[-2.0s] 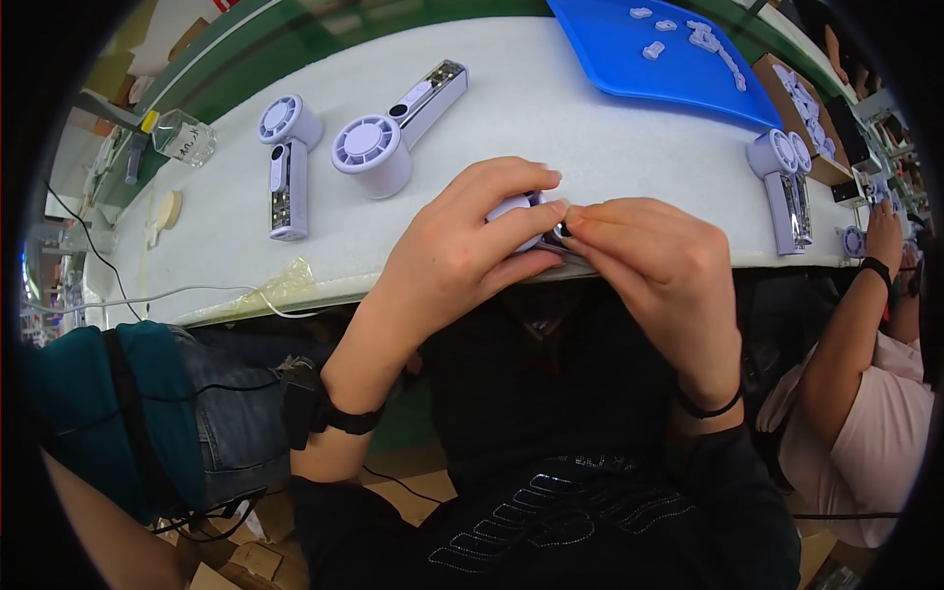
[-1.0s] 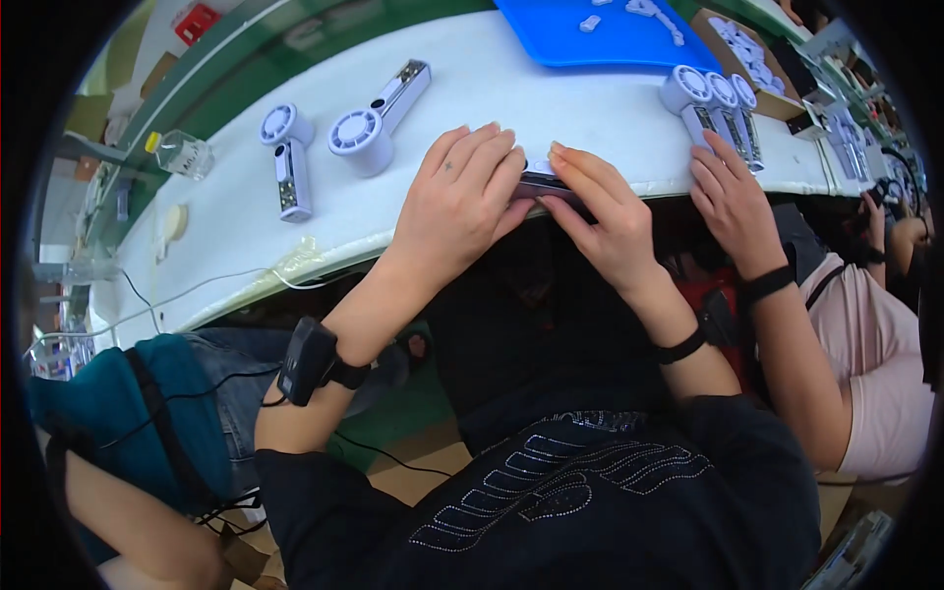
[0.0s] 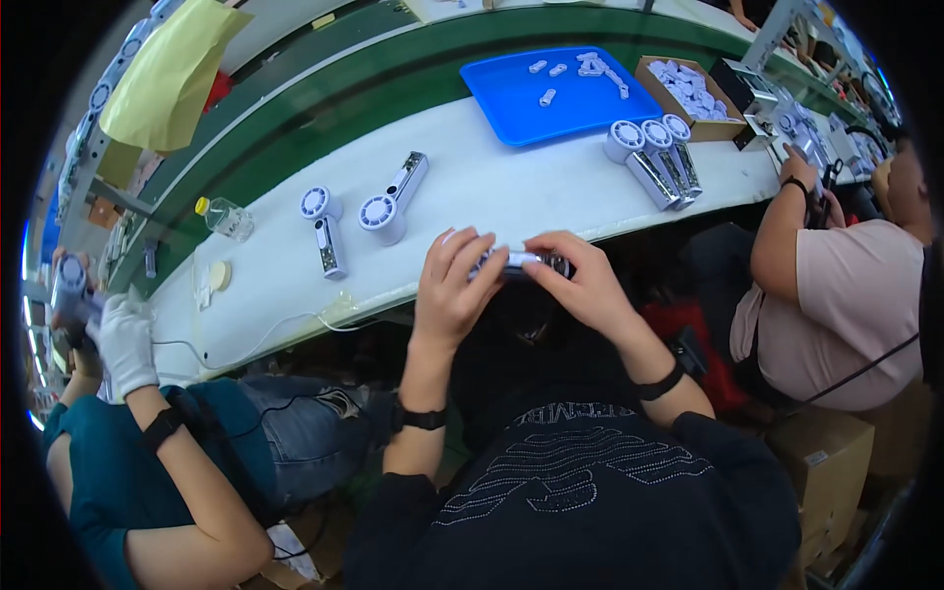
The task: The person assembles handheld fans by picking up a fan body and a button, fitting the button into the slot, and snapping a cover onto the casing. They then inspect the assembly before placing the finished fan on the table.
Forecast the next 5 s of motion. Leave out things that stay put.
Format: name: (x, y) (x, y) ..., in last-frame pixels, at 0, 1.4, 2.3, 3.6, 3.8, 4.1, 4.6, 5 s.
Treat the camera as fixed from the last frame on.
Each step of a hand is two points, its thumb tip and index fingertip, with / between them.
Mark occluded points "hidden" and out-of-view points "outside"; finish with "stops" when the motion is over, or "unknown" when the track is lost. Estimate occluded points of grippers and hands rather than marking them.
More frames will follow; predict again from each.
lavender handheld fan: (513, 264) (467, 221) (455, 233) (490, 236) (484, 239) (445, 249) (450, 161) (366, 130)
small lavender button cover: (518, 258) hidden (465, 269) (502, 269) (497, 269) (473, 281) (418, 248) (380, 225)
left hand: (494, 270)/(497, 242) (508, 242)/(505, 214) (459, 258)/(496, 225) (535, 288)/(521, 242) (509, 282)/(521, 234) (482, 256)/(484, 241) (475, 173)/(433, 156) (380, 134)/(373, 136)
right hand: (531, 270)/(532, 234) (493, 291)/(504, 276) (475, 307)/(492, 290) (484, 306)/(501, 297) (481, 308)/(504, 298) (504, 308)/(520, 276) (545, 101)/(547, 100) (548, 93)/(551, 98)

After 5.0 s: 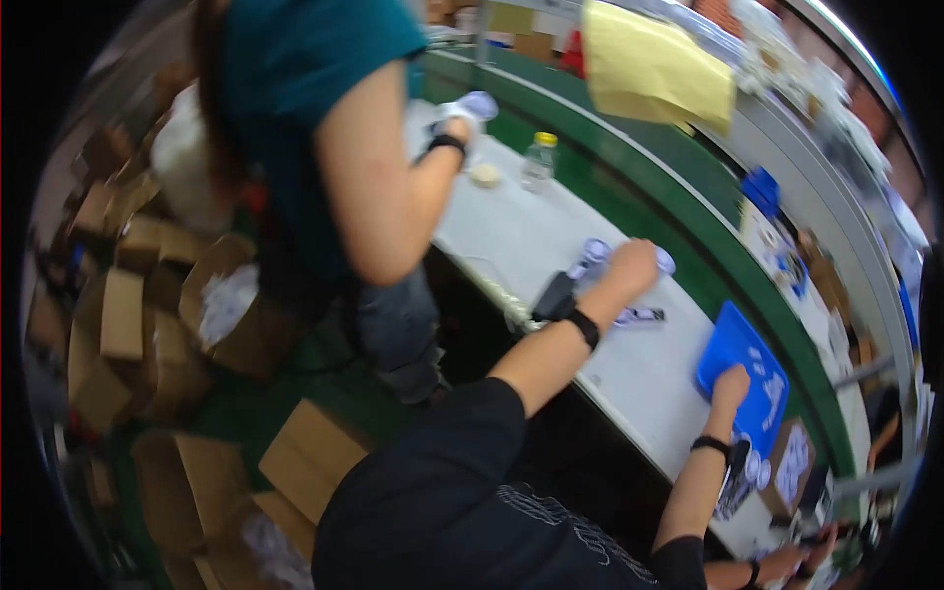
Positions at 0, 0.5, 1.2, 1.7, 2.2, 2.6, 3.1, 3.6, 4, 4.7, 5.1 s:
lavender handheld fan: (656, 264) (632, 278) stops
small lavender button cover: (618, 318) (620, 276) stops
left hand: (655, 274)/(650, 267) (596, 411)/(596, 406) (481, 420)/(457, 436) unknown
right hand: (734, 372)/(731, 376) (733, 367)/(731, 367) (733, 358)/(732, 359) (732, 356)/(733, 357) (729, 350)/(728, 352) (725, 360)/(724, 360) (720, 360)/(722, 353) (718, 376)/(723, 369) (718, 353)/(719, 353) (726, 372)/(725, 369) (651, 369)/(674, 354)

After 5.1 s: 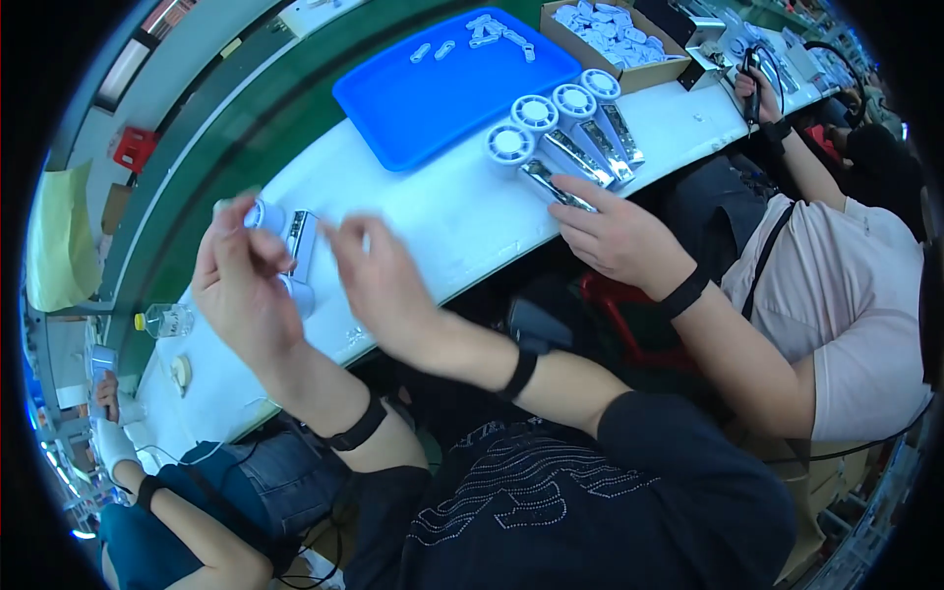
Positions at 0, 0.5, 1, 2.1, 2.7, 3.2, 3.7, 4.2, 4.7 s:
lavender handheld fan: (534, 162) (534, 162) (416, 266) (420, 268) (420, 268) (420, 268) (415, 271) (427, 277) (426, 279)
small lavender button cover: hidden (449, 341) (472, 251) hidden (404, 449) (486, 252) (431, 256) (439, 264) (453, 274)
left hand: (207, 225)/(252, 218) (491, 158)/(484, 114) (417, 279)/(378, 233) (597, 349)/(584, 287) (279, 339)/(266, 308) (420, 374)/(401, 360) (410, 272)/(408, 253) (422, 280)/(423, 259) (427, 298)/(429, 270)
right hand: (347, 255)/(328, 223) (447, 350)/(435, 329) (493, 259)/(489, 240) (374, 395)/(359, 392) (448, 478)/(439, 466) (497, 273)/(495, 264) (454, 261)/(444, 250) (461, 273)/(446, 256) (471, 290)/(457, 259)

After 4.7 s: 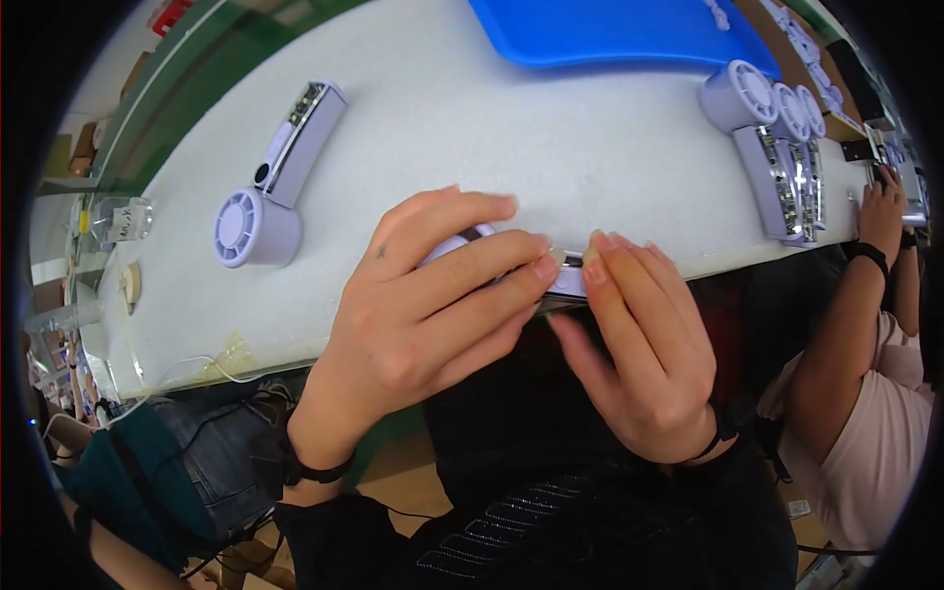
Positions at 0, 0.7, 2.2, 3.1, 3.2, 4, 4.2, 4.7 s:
lavender handheld fan: (516, 268) (500, 235) (532, 206) (523, 318) (524, 308) (256, 226) (227, 218) (227, 218)
lavender handheld fan: (754, 145) (754, 145) (754, 145) (754, 145) (754, 145) (754, 145) (754, 145) (700, 155)
small lavender button cover: (566, 279) (554, 241) (589, 250) (536, 392) (539, 385) (250, 258) (215, 240) (215, 240)
small lavender button cover: outside outside outside outside outside (690, 36) (716, 71) (735, 225)
left hand: (505, 298)/(534, 262) (518, 285)/(533, 236) (517, 378)/(490, 341) (565, 514)/(640, 357) (574, 503)/(640, 346) (292, 129)/(244, 93) (573, 19)/outside (661, 165)/(672, 75)
right hand: (578, 309)/(589, 260) (573, 283)/(585, 230) (572, 339)/(540, 286) (518, 430)/(527, 371) (519, 415)/(531, 354) outside (702, 91)/(714, 60) (731, 259)/(747, 225)

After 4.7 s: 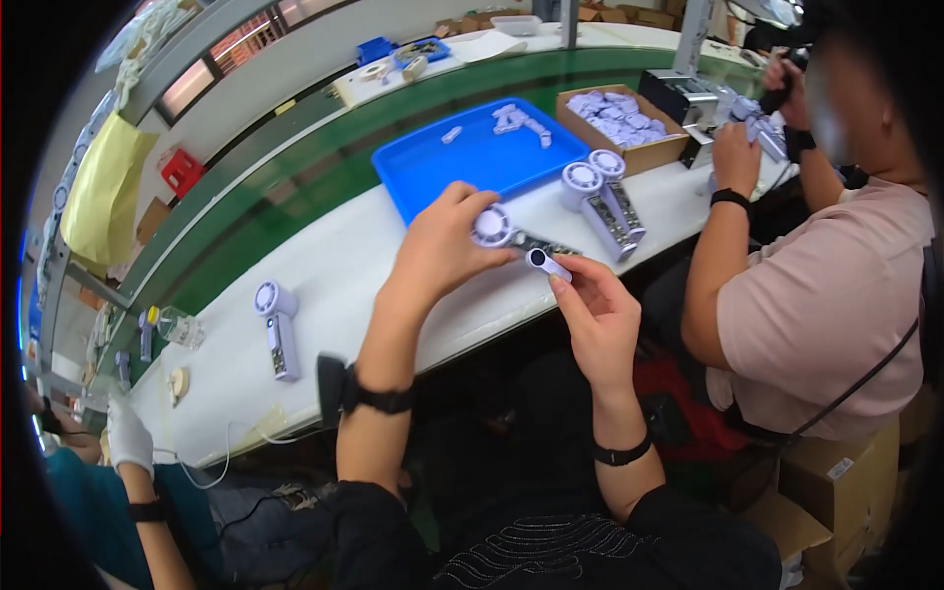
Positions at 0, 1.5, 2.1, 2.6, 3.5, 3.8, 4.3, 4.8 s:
lavender handheld fan: (516, 239) (420, 349) (414, 327) (399, 322) (405, 314) (398, 310) stops
small lavender button cover: (547, 264) (420, 336) (413, 315) (397, 304) (404, 301) (400, 302) (377, 308) (403, 302)
left hand: (505, 257)/(494, 203) (418, 346)/(423, 330) (421, 334)/(412, 311) (410, 328)/(397, 304) (407, 325)/(399, 299) (412, 326)/(377, 280) (413, 326)/(377, 280) (408, 328)/(386, 290)
right hand: (555, 284)/(557, 260) (448, 348)/(436, 335) (436, 321)/(427, 306) (424, 308)/(411, 298) (429, 316)/(417, 291) (418, 313)/(405, 287) (402, 308)/(384, 296) (428, 305)/(410, 292)

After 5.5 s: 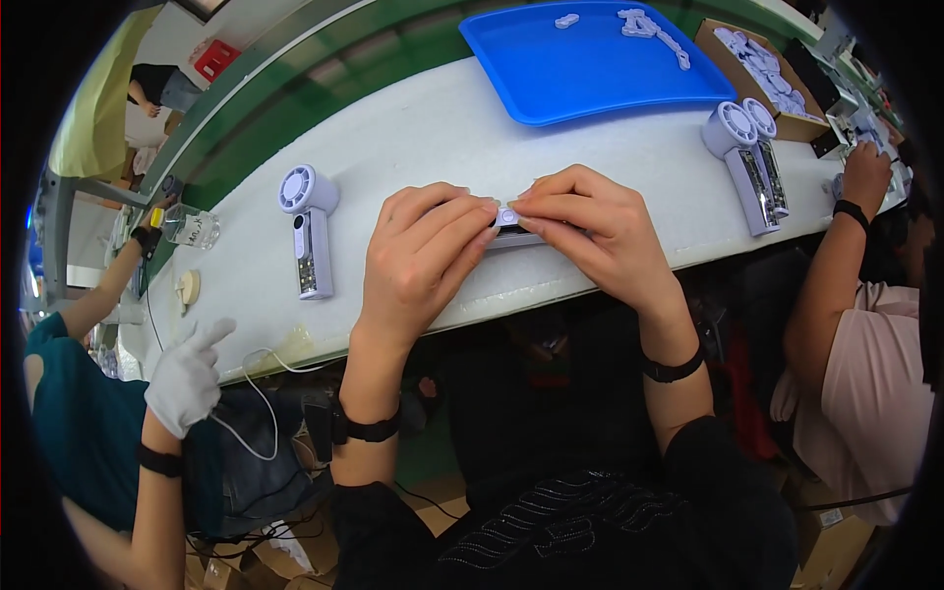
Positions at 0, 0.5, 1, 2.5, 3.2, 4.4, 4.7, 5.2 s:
lavender handheld fan: (499, 232) (498, 233) (499, 233) (489, 232) (497, 236) (516, 218) (493, 217) (421, 251)
small lavender button cover: (506, 215) (508, 220) (509, 217) (498, 218) (510, 220) (516, 195) (526, 227) (479, 303)
left hand: (487, 229)/(487, 210) (488, 233)/(490, 211) (490, 232)/(490, 211) (497, 234)/(494, 203) (485, 232)/(486, 212) (500, 237)/(505, 194) (492, 249)/(496, 208) (477, 268)/(482, 199)
right hand: (538, 225)/(518, 208) (537, 229)/(519, 211) (535, 242)/(523, 209) (529, 228)/(518, 203) (535, 242)/(531, 211) (531, 236)/(528, 190) (529, 267)/(535, 213) (486, 334)/(511, 248)

